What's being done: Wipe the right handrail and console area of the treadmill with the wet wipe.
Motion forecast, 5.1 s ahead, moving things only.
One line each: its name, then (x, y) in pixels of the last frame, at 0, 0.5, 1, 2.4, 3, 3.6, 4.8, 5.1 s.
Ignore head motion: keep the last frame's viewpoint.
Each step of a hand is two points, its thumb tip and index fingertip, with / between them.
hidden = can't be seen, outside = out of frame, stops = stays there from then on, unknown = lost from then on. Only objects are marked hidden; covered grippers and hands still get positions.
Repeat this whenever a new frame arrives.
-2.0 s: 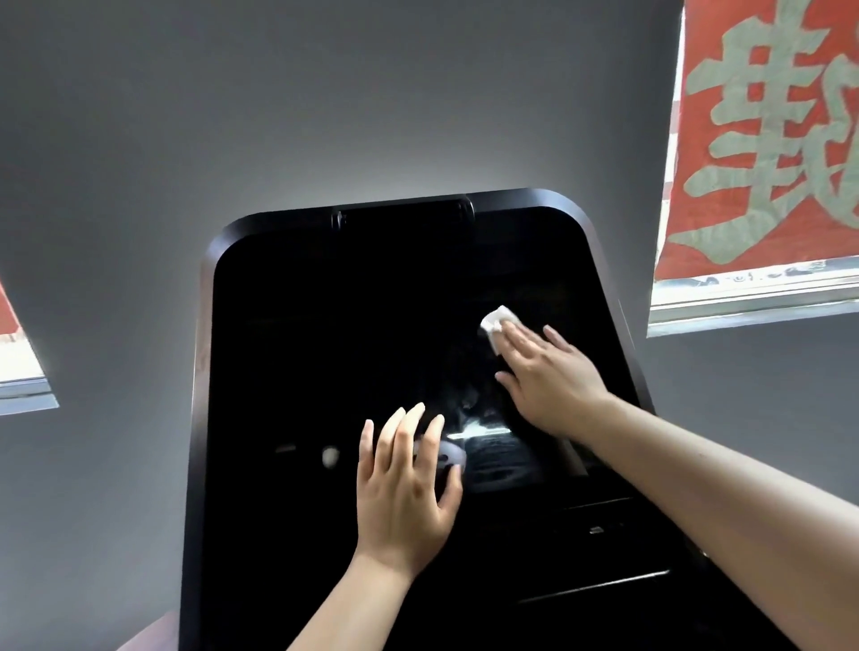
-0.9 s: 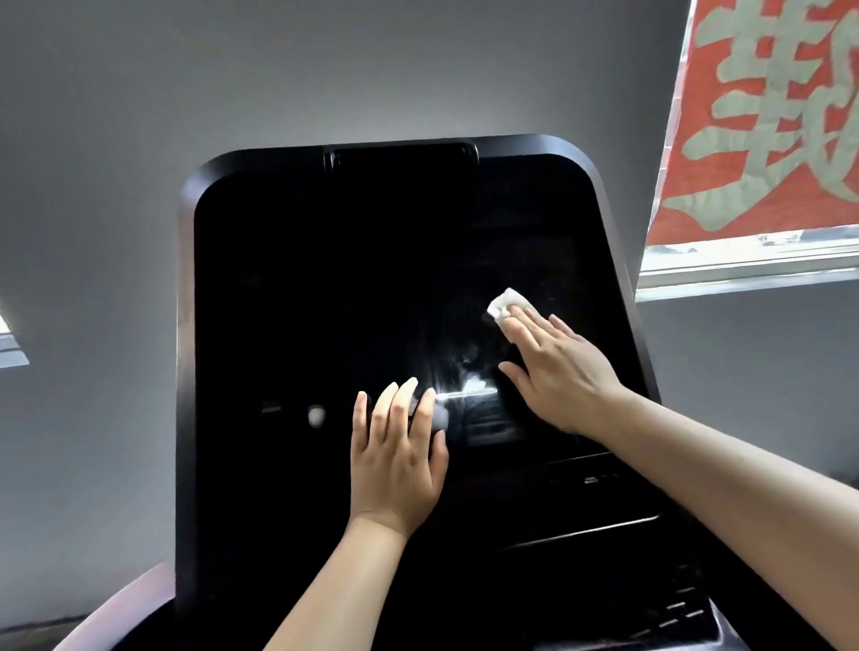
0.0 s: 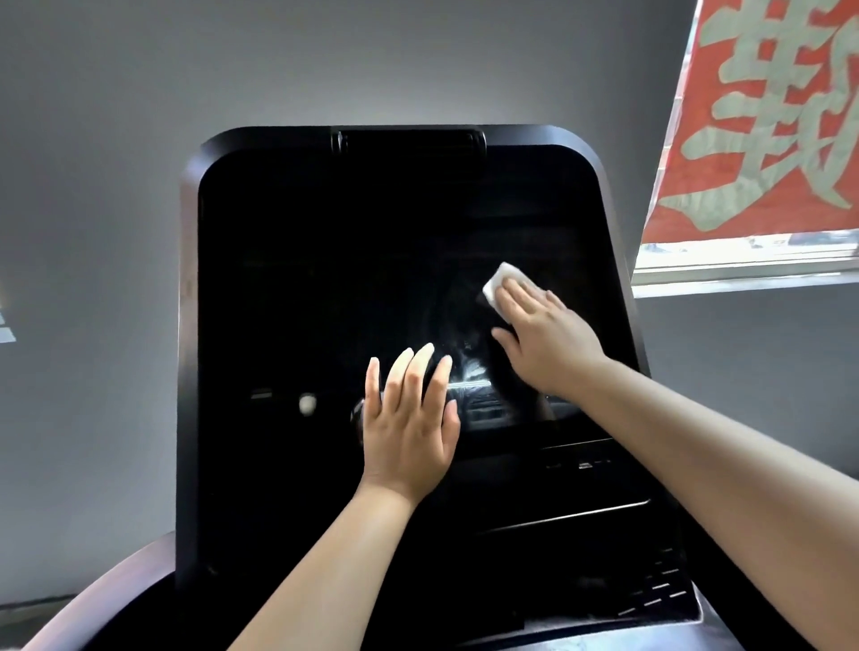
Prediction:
white wet wipe: (505, 287) (495, 271) (505, 287) (539, 233) (523, 238) (431, 280) (451, 365) (450, 350)
left hand: (447, 394)/(436, 354) (428, 359)/(409, 329) (440, 384)/(431, 349) (447, 395)/(440, 359) (440, 392)/(419, 352) (421, 393)/(398, 354) (403, 397)/(402, 358) (405, 399)/(400, 359)
right hand: (496, 324)/(501, 278) (484, 307)/(486, 262) (501, 323)/(506, 280) (531, 260)/(536, 225) (512, 265)/(515, 230) (425, 320)/(418, 284) (460, 412)/(463, 374) (447, 401)/(456, 370)

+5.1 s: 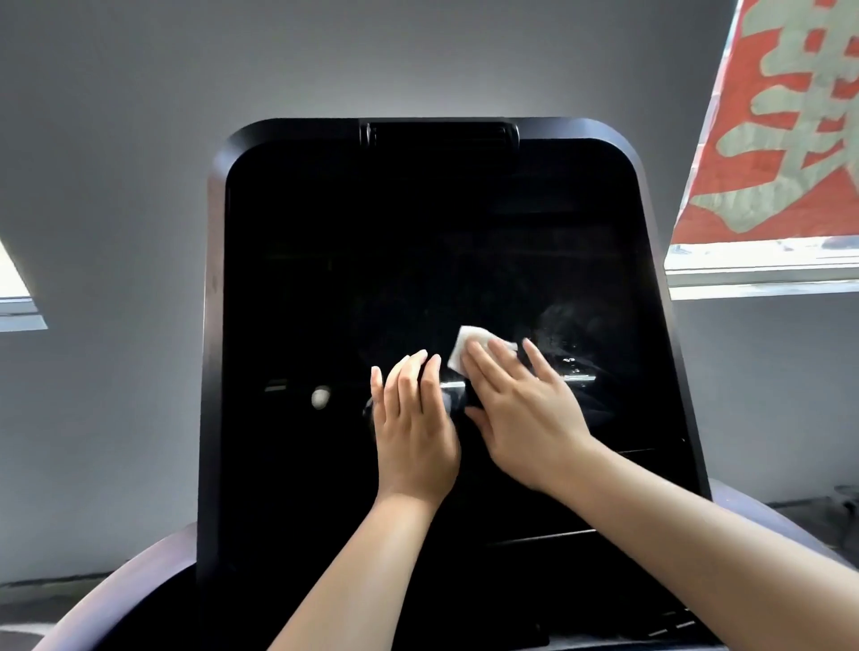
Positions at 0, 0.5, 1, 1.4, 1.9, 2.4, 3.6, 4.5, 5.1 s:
white wet wipe: (475, 349) (474, 342) (487, 371) (492, 376) (507, 383) (452, 337) (501, 299) (537, 327) (528, 391)
left hand: (428, 398)/(424, 356) (432, 398)/(425, 355) (472, 435)/(490, 383) (509, 438)/(490, 403) (533, 436)/(517, 374) (474, 372)/(455, 317) (522, 335)/(504, 281) (551, 367)/(533, 316) (550, 434)/(521, 400)
right hand: (472, 402)/(480, 369) (472, 387)/(477, 354) (489, 427)/(464, 377) (560, 465)/(540, 423) (569, 463)/(546, 421) (566, 467)/(555, 420) (595, 429)/(596, 374) (620, 385)/(633, 336) (621, 386)/(633, 337)

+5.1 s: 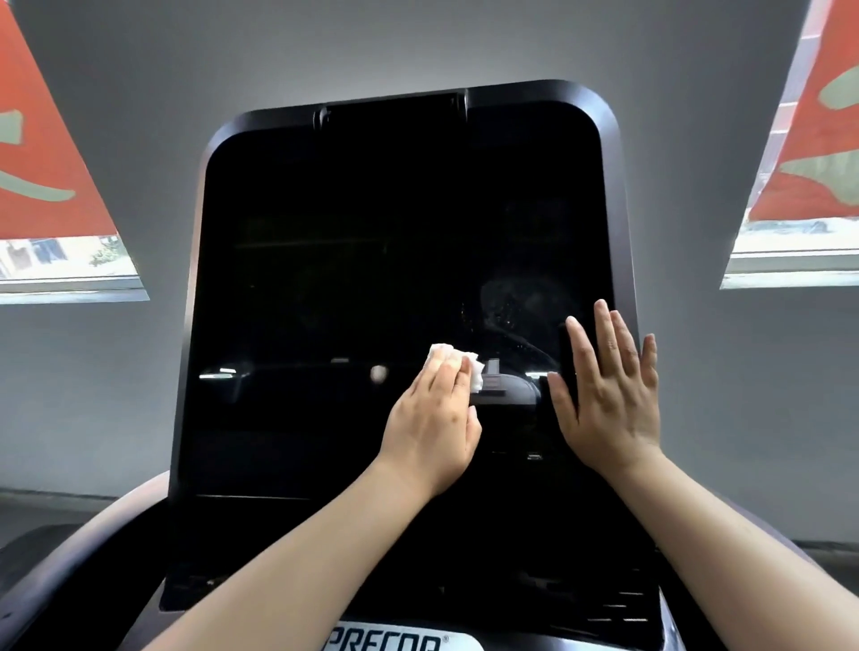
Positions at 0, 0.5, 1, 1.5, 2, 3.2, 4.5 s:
white wet wipe: (458, 365) (459, 337) (454, 302) (468, 308) (476, 311) (450, 278) (472, 403)
left hand: (468, 407)/(457, 374) (456, 375)/(455, 357) (445, 308)/(436, 310) (460, 303)/(457, 311) (474, 306)/(468, 317) (440, 285)/(440, 285) (461, 395)/(456, 409)

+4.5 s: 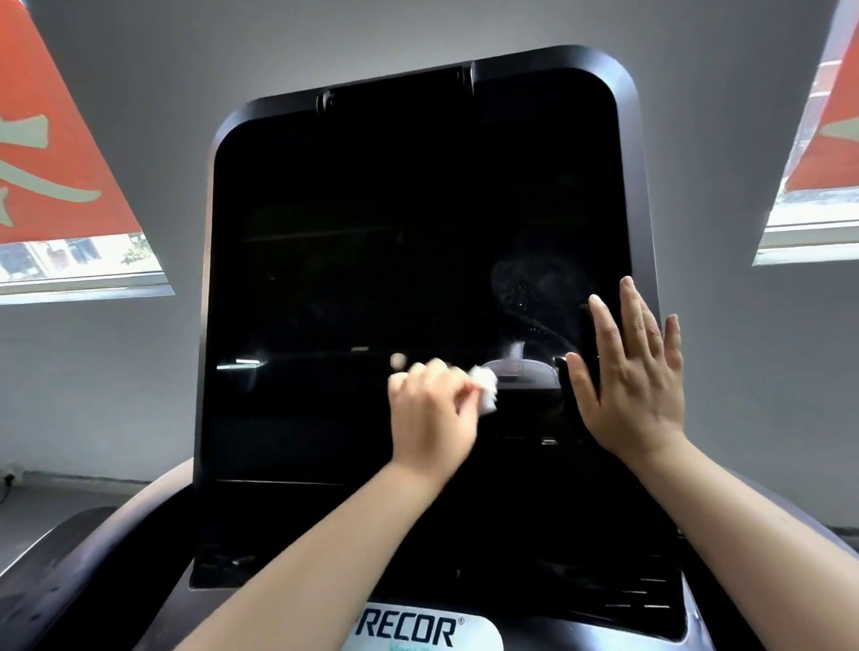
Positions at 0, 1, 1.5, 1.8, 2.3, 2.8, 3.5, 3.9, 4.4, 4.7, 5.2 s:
white wet wipe: (483, 388) (498, 208) (506, 207) (546, 383) (574, 371) (593, 379) (587, 259) (617, 406) (581, 207) (607, 307) (523, 128)
left hand: (472, 381)/(468, 395) (490, 202)/(497, 227) (497, 200)/(486, 219) (534, 391)/(565, 404) (572, 375)/(572, 371) (576, 375)/(576, 382) (576, 264)/(577, 265) (598, 402)/(593, 412) (571, 216)/(571, 219) (573, 315)/(577, 312) (509, 122)/(508, 137)
right hand: (573, 347)/(602, 297) (608, 288)/(630, 245) (615, 285)/(626, 243) unknown

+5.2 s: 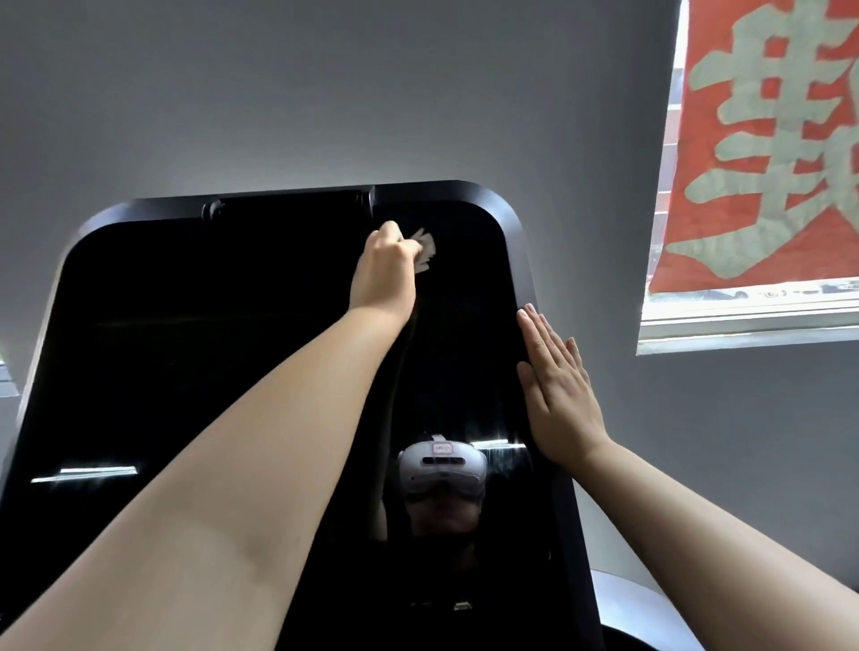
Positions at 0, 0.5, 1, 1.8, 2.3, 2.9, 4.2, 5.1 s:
white wet wipe: (421, 250) (505, 330) (492, 301) (403, 273) (502, 327) (509, 348) (473, 291) (468, 346)
left hand: (408, 244)/(408, 256) (507, 331)/(508, 337) (482, 312)/(480, 316) (394, 273)/(403, 283) (493, 340)/(498, 346) (511, 344)/(509, 354) (461, 294)/(463, 309) (445, 353)/(455, 354)

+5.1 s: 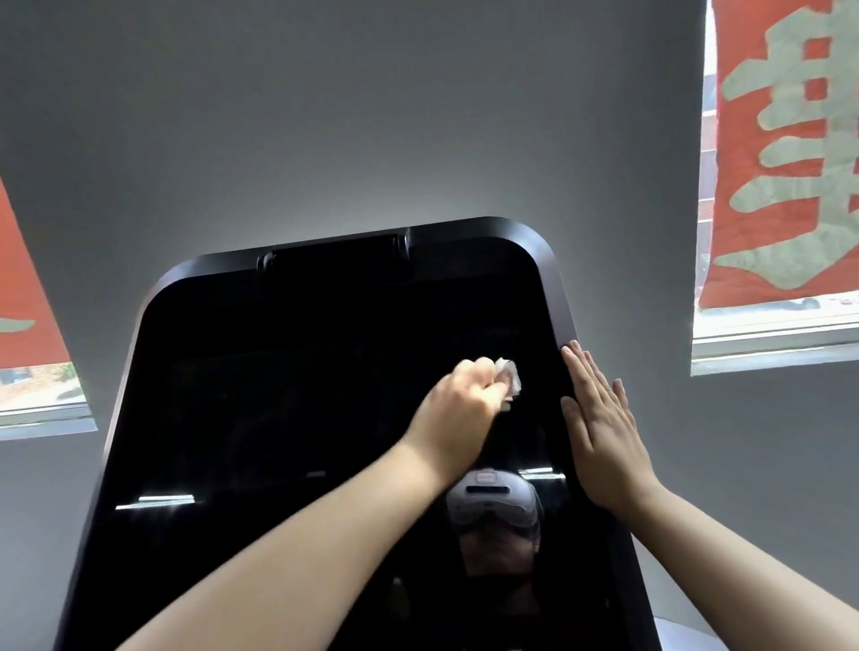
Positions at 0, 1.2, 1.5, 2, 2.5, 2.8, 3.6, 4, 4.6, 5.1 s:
white wet wipe: (506, 381) (437, 369) (454, 304) (459, 330) (464, 307) (486, 349) (405, 535) (425, 513) (536, 506) (521, 505)
left hand: (484, 389)/(494, 389) (405, 401)/(409, 329) (407, 436)/(392, 359) (412, 498)/(392, 425) (396, 525)/(377, 458) (376, 540)/(365, 478) (339, 609)/(339, 539) outside/(380, 606) outside/(374, 614) outside/(373, 612)
right hand: (568, 400)/(563, 347) (429, 432)/(423, 381) (446, 342)/(445, 297) (461, 376)/(452, 328) (463, 349)/(458, 302) (495, 400)/(479, 346) (402, 638)/(408, 578) (407, 610)/(420, 542) (510, 572)/(543, 516) (492, 578)/(518, 507)

